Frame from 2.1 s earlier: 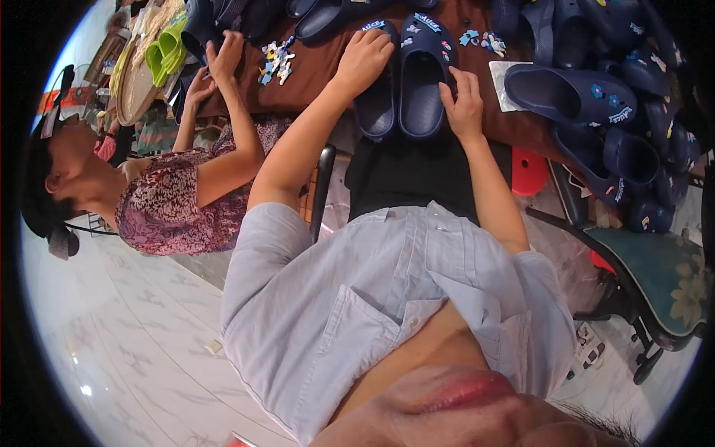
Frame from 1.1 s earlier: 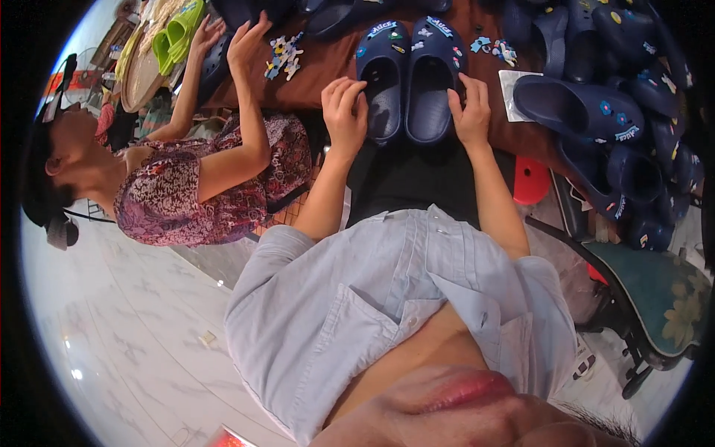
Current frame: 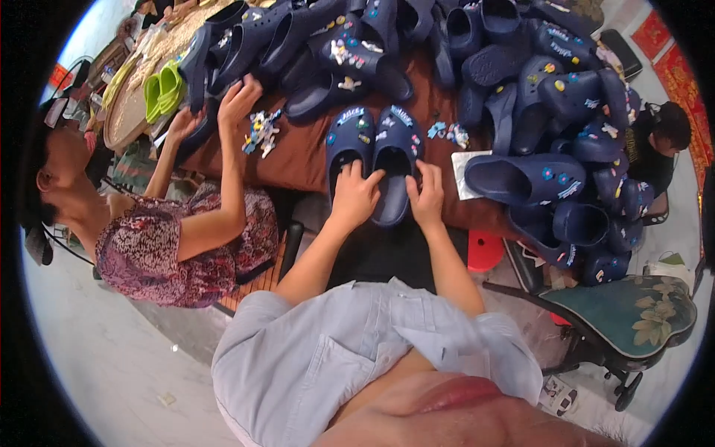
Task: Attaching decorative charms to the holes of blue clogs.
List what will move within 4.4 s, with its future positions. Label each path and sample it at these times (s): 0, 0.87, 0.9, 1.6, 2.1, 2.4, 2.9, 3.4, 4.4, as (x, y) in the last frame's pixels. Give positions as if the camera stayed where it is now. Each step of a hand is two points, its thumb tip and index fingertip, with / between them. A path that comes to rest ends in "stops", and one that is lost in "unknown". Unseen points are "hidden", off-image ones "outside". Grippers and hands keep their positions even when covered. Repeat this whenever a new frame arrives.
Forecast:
navy clog with lettering and charms: (349, 151) (348, 147) (348, 146) (343, 152) (353, 114) (372, 62) outside outside hidden
navy clog with lettering and charms: (395, 160) (395, 160) (394, 159) (385, 170) (390, 137) (414, 86) (429, 9) outside hidden
left hand: (375, 187)/(383, 171) (377, 186)/(382, 169) (377, 185)/(383, 168) (364, 180)/(366, 170) (365, 150)/(368, 140) (391, 90)/(397, 83) (421, 1)/outside outside (398, 141)/(403, 134)
right hand: (409, 179)/(420, 163) (409, 177)/(419, 163) (409, 177)/(420, 163) (421, 177)/(424, 165) (411, 180)/(413, 174) (406, 182)/(407, 180) (404, 185)/(406, 186) (406, 187)/(409, 189) (404, 185)/(405, 184)

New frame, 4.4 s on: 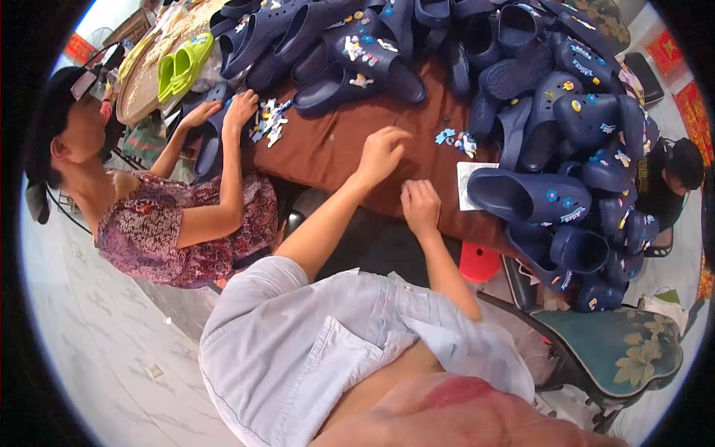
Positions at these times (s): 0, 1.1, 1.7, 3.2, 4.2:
navy clog with cartoon charms: (389, 72) (393, 74) (391, 134) (396, 150) (401, 159)
white and blue cartoon charm: (354, 48) (385, 41) (387, 101) (387, 108) (397, 116)
left hand: (404, 144)/(410, 137) (379, 168)/(382, 162) (377, 167)/(378, 161) (329, 18)/(319, 11) (393, 158)/(376, 145)
right hand: (405, 189)/(407, 188) (400, 85)/(395, 75) (391, 145)/(392, 130) (415, 175)/(425, 161) (429, 160)/(435, 158)

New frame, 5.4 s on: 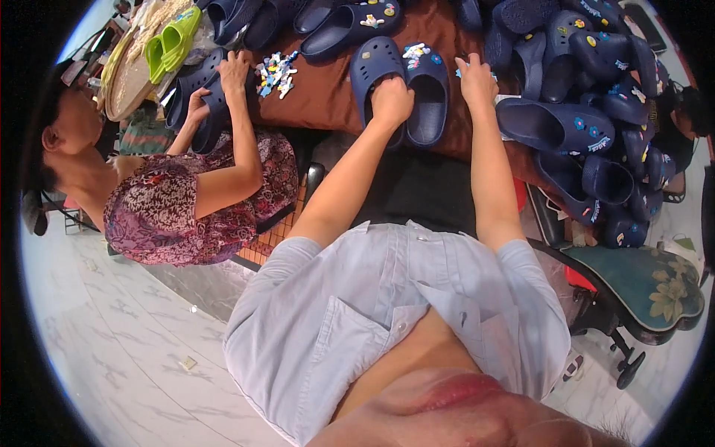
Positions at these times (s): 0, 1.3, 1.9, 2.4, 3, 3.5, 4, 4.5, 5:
white and blue cartoon charm: (416, 51) (410, 58) (419, 52) (433, 52) hidden hidden hidden hidden hidden
right hand: (460, 59)/(470, 61) (408, 50)/(407, 44) (421, 45)/(427, 43) (436, 53)/(435, 46) (421, 53)/(435, 46) (422, 53)/(430, 48) (422, 55)/(430, 50) (453, 63)/(459, 59) (404, 69)/(407, 68)

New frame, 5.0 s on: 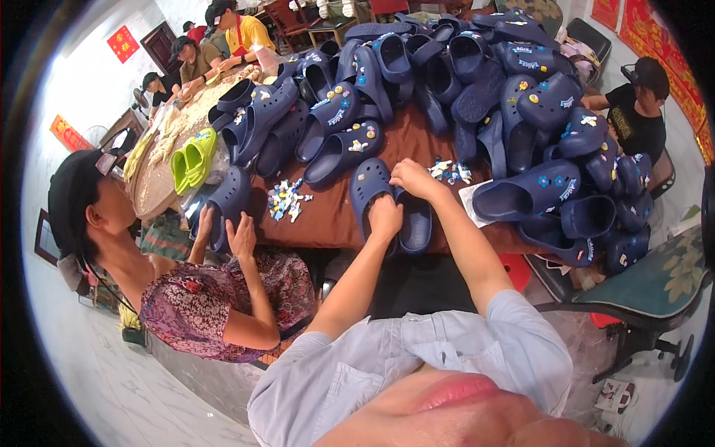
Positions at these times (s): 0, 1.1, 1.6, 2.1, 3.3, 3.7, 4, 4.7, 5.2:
right hand: (391, 185)/(393, 183) (400, 172)/(404, 173) (399, 174)/(402, 170) (402, 167)/(405, 168) (401, 175)/(401, 174) (423, 159)/(426, 160) (433, 166)/(436, 164) (401, 180)/(400, 177) (402, 180)/(402, 177)

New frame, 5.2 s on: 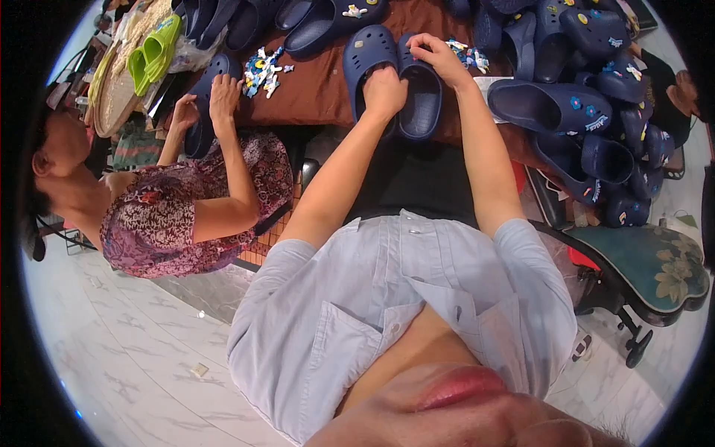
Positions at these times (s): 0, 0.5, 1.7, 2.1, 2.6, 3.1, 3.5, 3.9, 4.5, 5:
white cartoon figure charm: hidden hidden hidden (454, 38) (418, 24) (372, 28) (381, 25) (377, 33) stops
right hand: (408, 54)/(407, 51) (462, 49)/(463, 43) (461, 48)/(457, 42) (464, 42)/(463, 40) (425, 25)/(427, 21) (382, 26)/(377, 22) (390, 28)/(387, 24) (387, 36)/(384, 32) (395, 42)/(380, 35) (390, 40)/(384, 38)

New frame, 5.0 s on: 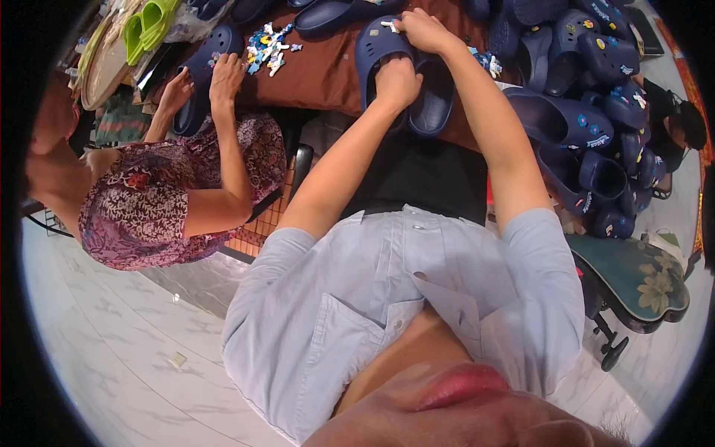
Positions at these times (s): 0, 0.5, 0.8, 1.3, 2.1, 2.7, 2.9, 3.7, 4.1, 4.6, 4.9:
navy clog with cartoon charms: (431, 95) (434, 87) (434, 85) (432, 90) (430, 99) (431, 96) (427, 98) (434, 77) (430, 79) stops
navy clog with a small yellow charm: (383, 58) (384, 56) (384, 55) (383, 59) (382, 58) (383, 56) (382, 57) (389, 72) stops
white cartoon figure charm: (391, 25) (395, 23) (394, 23) (385, 23) (383, 28) (381, 24) (381, 24) (387, 25) (381, 26) stops
left hand: (421, 78)/(406, 72) (423, 79)/(407, 75) (422, 78)/(407, 75) (422, 79)/(407, 75) (422, 79)/(406, 74) (420, 76)/(404, 69) (420, 76)/(404, 71) (380, 25)/(383, 20) (373, 31)/(375, 29) (376, 33)/(372, 29) (376, 29)/(370, 25)
right hand: (405, 31)/(398, 28) (394, 29)/(404, 23) (394, 27)/(404, 23) (385, 28)/(385, 16) (379, 32)/(388, 23) (380, 29)/(380, 12) (376, 25)/(378, 13) (432, 95)/(443, 77) (431, 101)/(436, 87) (432, 101)/(433, 92) (432, 99)/(434, 93)

